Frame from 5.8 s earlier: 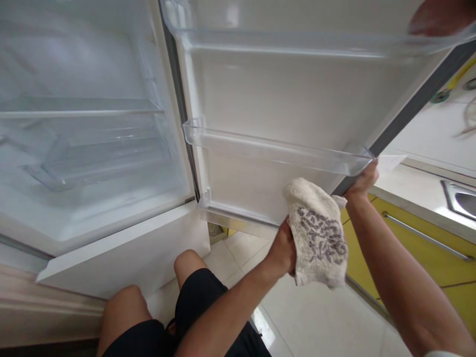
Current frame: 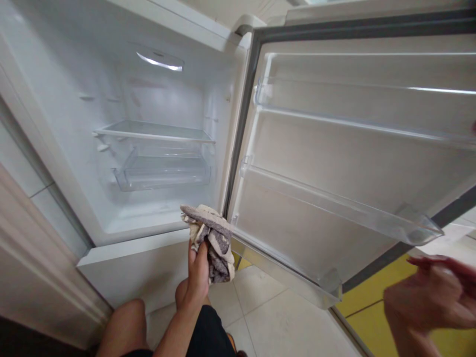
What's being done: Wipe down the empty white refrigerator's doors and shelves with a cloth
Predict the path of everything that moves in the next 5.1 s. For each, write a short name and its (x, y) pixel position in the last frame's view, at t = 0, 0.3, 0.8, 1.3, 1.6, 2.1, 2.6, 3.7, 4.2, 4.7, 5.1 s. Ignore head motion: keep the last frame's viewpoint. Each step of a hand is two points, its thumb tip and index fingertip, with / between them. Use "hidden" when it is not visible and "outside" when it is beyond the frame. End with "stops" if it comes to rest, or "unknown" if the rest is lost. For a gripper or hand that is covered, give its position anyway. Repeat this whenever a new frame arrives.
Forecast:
beige patterned cloth: (212, 241) (267, 235) (259, 211) (237, 229) (238, 237) (286, 270) (321, 244) (237, 223) (280, 246) (336, 305) (275, 265)
white upper refrigerator door: (338, 159) (338, 159) (338, 159) (329, 163) (328, 163) (332, 163) (337, 160) (347, 166) (343, 165) (341, 161) (346, 169)
left hand: (206, 238)/(203, 232) (260, 243)/(254, 226) (267, 262)/(267, 244) (257, 270)/(266, 251) (255, 275)/(265, 252) (251, 276)/(259, 251) (254, 273)/(261, 251) (249, 279)/(260, 252) (249, 277)/(262, 253) (252, 275)/(263, 250) (253, 285)/(254, 255)
right hand: (444, 263)/(443, 266) (264, 267)/(278, 218) (270, 222)/(264, 202) (245, 235)/(233, 228) (246, 245)/(236, 241) (281, 276)/(265, 262) (330, 260)/(324, 237) (242, 226)/(235, 221) (286, 252)/(273, 247) (341, 303)/(322, 279) (278, 264)/(271, 245)

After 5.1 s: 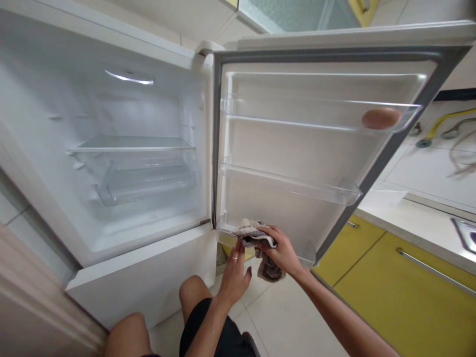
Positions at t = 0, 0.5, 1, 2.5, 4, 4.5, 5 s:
beige patterned cloth: (260, 246) (214, 218) (253, 210) hidden (252, 183) (177, 145) (263, 163)
white upper refrigerator door: (297, 159) (297, 160) (297, 160) (298, 167) stops
left hand: (246, 269)/(244, 243) (251, 298)/(253, 278) (245, 256)/(249, 249) unknown
right hand: (263, 245)/(255, 230) (221, 222)/(211, 210) (274, 216)/(260, 207) (401, 171)/(386, 180) (413, 173)/(388, 182) stops

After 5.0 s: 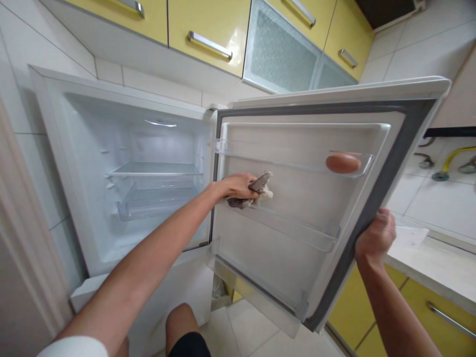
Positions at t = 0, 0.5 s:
beige patterned cloth: (251, 192) (327, 221)
left hand: (255, 197)/(256, 196) (327, 228)/(332, 223)

